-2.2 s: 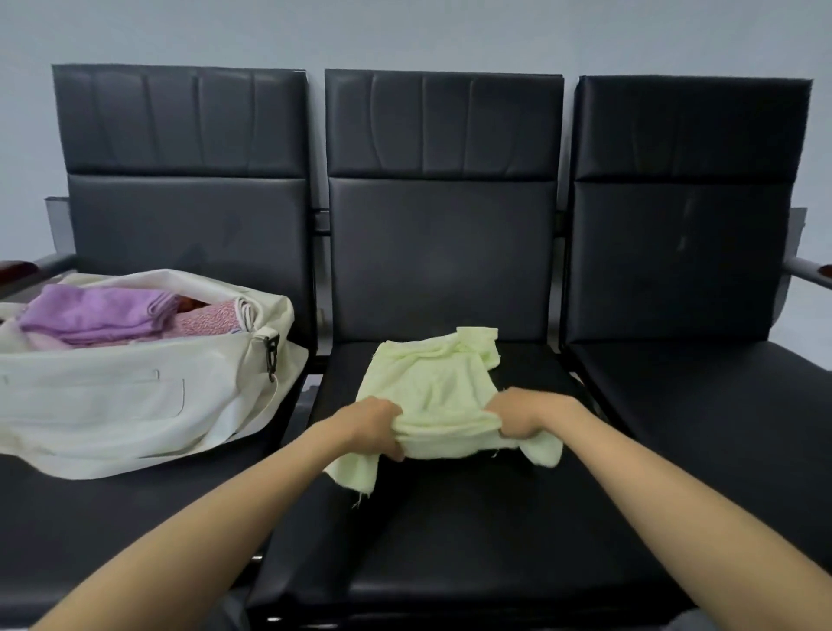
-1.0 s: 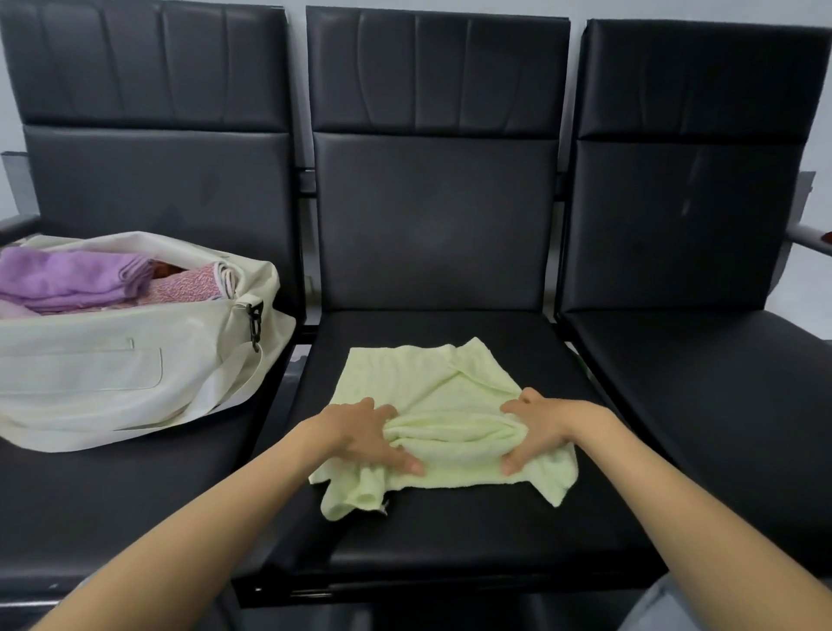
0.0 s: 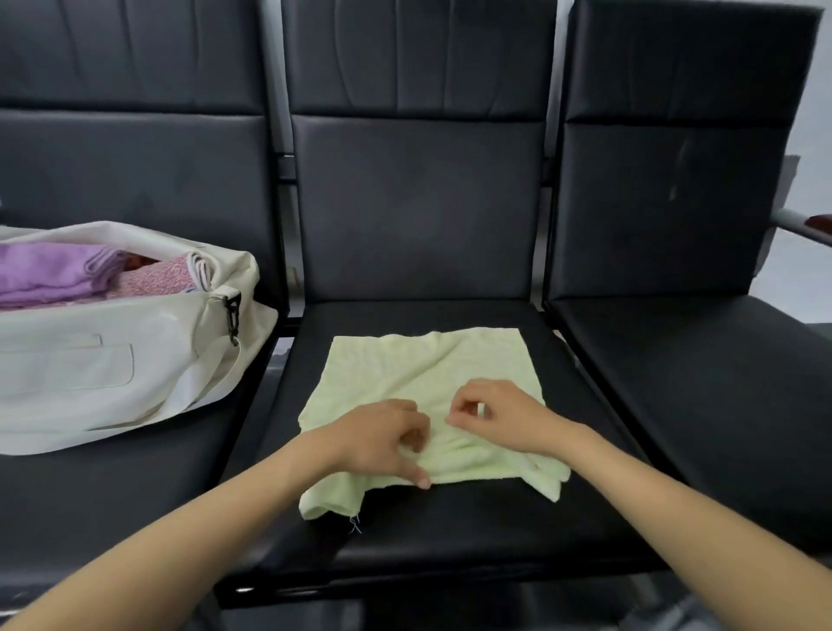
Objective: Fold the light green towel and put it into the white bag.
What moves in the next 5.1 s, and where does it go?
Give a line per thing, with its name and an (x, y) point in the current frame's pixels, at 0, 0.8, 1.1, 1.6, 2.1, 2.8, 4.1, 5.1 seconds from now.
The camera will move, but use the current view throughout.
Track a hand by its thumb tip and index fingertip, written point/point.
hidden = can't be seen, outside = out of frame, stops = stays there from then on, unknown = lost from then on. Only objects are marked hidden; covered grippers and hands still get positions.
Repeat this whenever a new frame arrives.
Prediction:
light green towel: (433, 401) (429, 410) (429, 409) (424, 414) (425, 411) (423, 399) (420, 425) (421, 429)
left hand: (431, 478)/(417, 447) (366, 442)/(369, 425) (342, 434)/(356, 428) (361, 443)/(342, 449) (327, 378)/(324, 360) (380, 397)/(379, 411) (372, 428)/(357, 411) (404, 415)/(394, 403)
right hand: (447, 418)/(451, 416) (472, 420)/(465, 394) (498, 417)/(492, 415) (469, 461)/(476, 461) (485, 365)/(487, 360) (455, 378)/(447, 390) (453, 428)/(461, 429) (459, 398)/(455, 395)

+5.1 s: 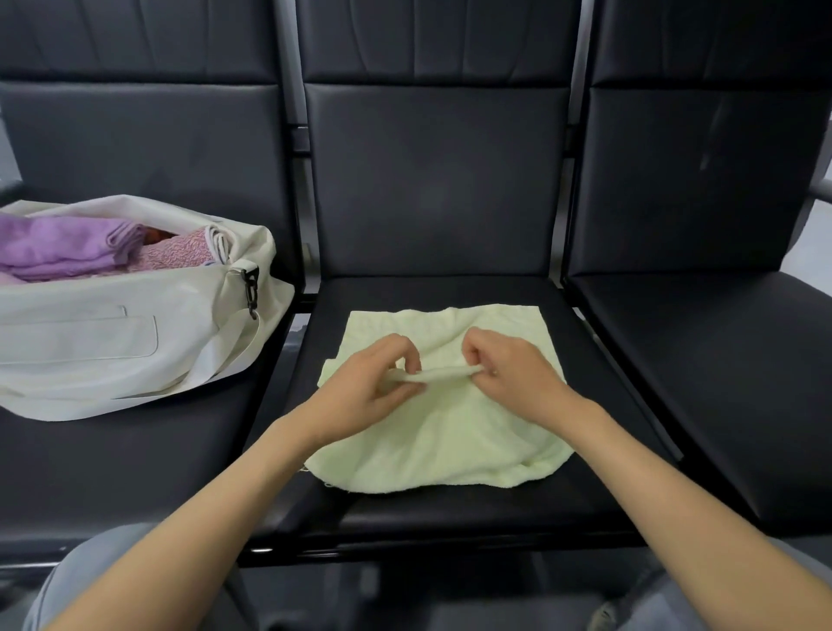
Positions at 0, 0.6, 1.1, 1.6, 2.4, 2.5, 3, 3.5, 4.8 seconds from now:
light green towel: (441, 401) (443, 408) (446, 393) (444, 409) (446, 387) (448, 377) (473, 132) (491, 277) (458, 224)
left hand: (424, 387)/(414, 375) (457, 393)/(445, 374) (370, 319)/(348, 335) (362, 319)/(348, 318) (359, 295)/(349, 282) (357, 280)/(353, 261) outside outside (280, 76)/(290, 100)
right hand: (479, 372)/(475, 368) (492, 380)/(465, 345) (530, 351)/(529, 359) (519, 315)/(523, 309) (551, 292)/(562, 286) (565, 261)/(576, 258) outside outside (675, 91)/(654, 100)

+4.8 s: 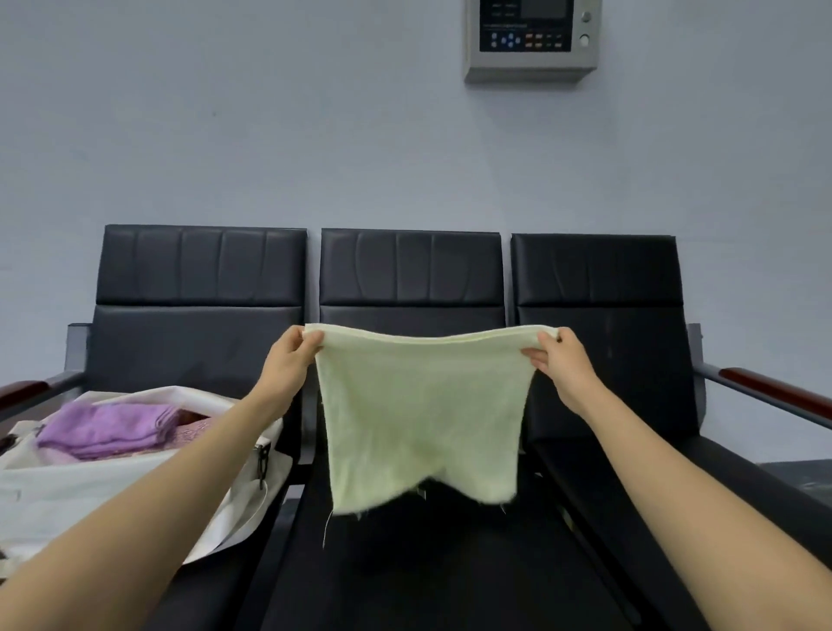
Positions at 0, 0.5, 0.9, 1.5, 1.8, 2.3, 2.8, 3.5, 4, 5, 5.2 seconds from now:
light green towel: (424, 412) (430, 528) (438, 580) (433, 572) (441, 584) (420, 565) (418, 565) (443, 579) (430, 569) (497, 562) (501, 563)
left hand: (320, 332)/(324, 343) (323, 473)/(322, 495) (332, 504)/(334, 522) (332, 507)/(326, 510) (445, 525)/(449, 534) (483, 530)/(472, 537) (485, 533)/(468, 538) (480, 525)/(490, 528) (358, 550)/(327, 548) (458, 506)/(459, 500) (475, 552)/(465, 530)
right hand: (541, 336)/(533, 339) (536, 462)/(538, 479) (533, 509)/(538, 527) (511, 504)/(521, 518) (505, 513)/(512, 518) (520, 523)/(532, 534) (526, 523)/(522, 508) (514, 521)/(506, 516) (506, 547)/(479, 517) (528, 527)/(525, 482) (526, 537)/(519, 500)

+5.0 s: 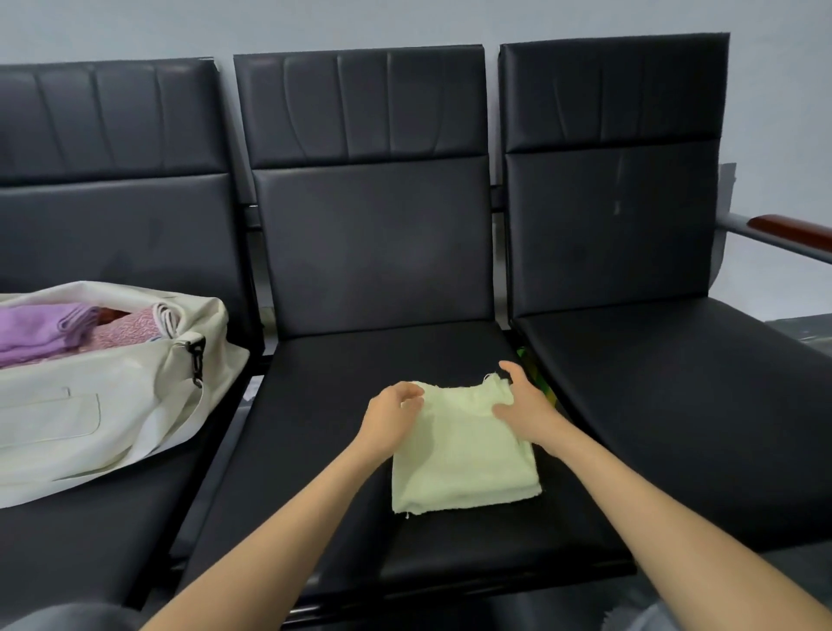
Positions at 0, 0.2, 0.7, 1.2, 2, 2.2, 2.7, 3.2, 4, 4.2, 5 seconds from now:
light green towel: (463, 445) (468, 445) (456, 437) (406, 388) (382, 369) (375, 396) (368, 394) (319, 388) (24, 293) outside outside
left hand: (418, 394)/(422, 386) (438, 438)/(431, 414) (454, 388)/(435, 390) (368, 339)/(374, 344) (339, 315)/(350, 323) (317, 362)/(326, 336) (340, 410)/(335, 343) (286, 407)/(273, 375) (0, 309)/outside outside outside
right hand: (500, 409)/(501, 362) (497, 419)/(492, 380) (479, 403)/(489, 378) (472, 332)/(434, 352) (469, 340)/(413, 357) (420, 365)/(433, 337) (404, 409)/(398, 358) (359, 395)/(369, 361) (110, 295)/(134, 272) (50, 298)/(55, 272) (40, 353)/(22, 325)

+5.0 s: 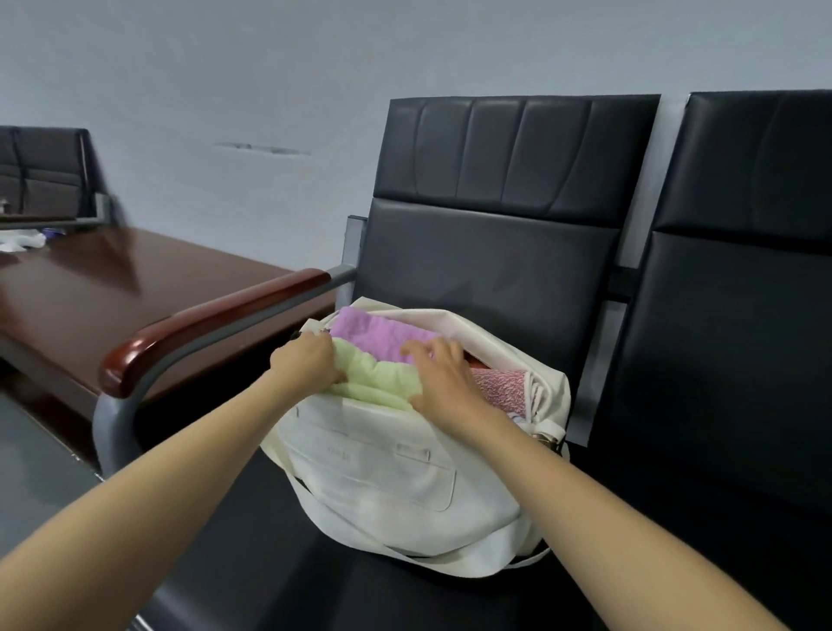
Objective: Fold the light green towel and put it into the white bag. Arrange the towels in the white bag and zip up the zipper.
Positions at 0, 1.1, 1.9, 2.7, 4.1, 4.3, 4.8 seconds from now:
left hand: (337, 368)/(324, 338) (388, 355)/(391, 360) (651, 585)/(674, 587) (483, 365)/(486, 364) (361, 285)/(362, 289) (346, 274)/(351, 273) (323, 302)/(330, 302)
right hand: (412, 388)/(404, 350) (463, 385)/(448, 377) (802, 609)/(773, 572) (499, 366)/(512, 365) (452, 301)/(459, 311) (448, 294)/(458, 303) (459, 311)/(459, 320)

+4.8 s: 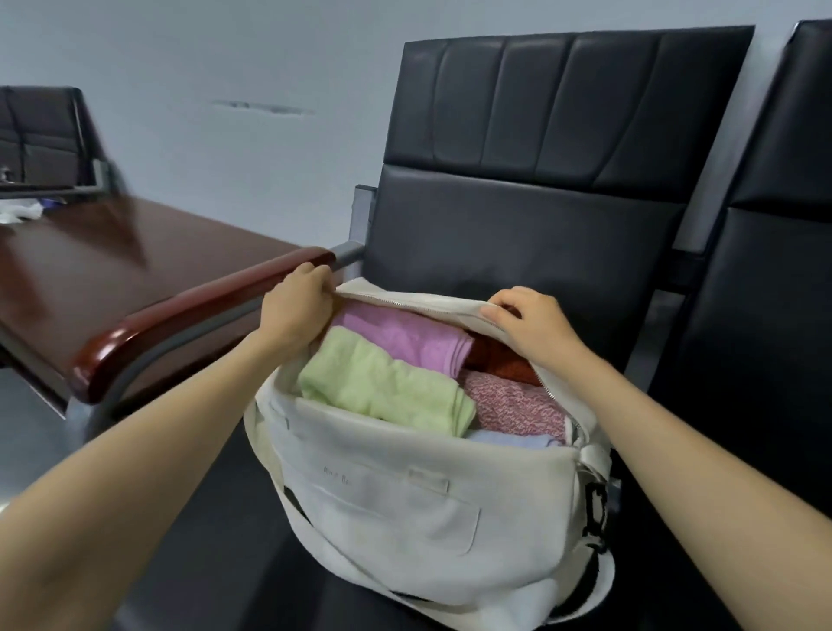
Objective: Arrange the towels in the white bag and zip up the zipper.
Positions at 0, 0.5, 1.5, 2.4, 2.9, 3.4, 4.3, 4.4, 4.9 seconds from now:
white bag: (422, 468) (427, 472) (417, 463) (427, 444) (439, 418) (432, 437) (420, 441) (425, 440) (425, 434)
left hand: (323, 291)/(331, 291) (386, 411)/(395, 383) (349, 374)/(306, 386) (360, 314)/(363, 309) (379, 273)/(382, 270) (395, 319)/(399, 321) (346, 299)/(361, 284) (303, 272)/(320, 257) (354, 278)/(338, 289)
right hand: (483, 307)/(483, 316) (424, 391)/(447, 398) (403, 399)/(415, 395) (461, 320)/(479, 330) (523, 243)/(507, 243) (487, 326)/(486, 317) (427, 354)/(433, 350) (393, 326)/(396, 308) (471, 363)/(481, 335)

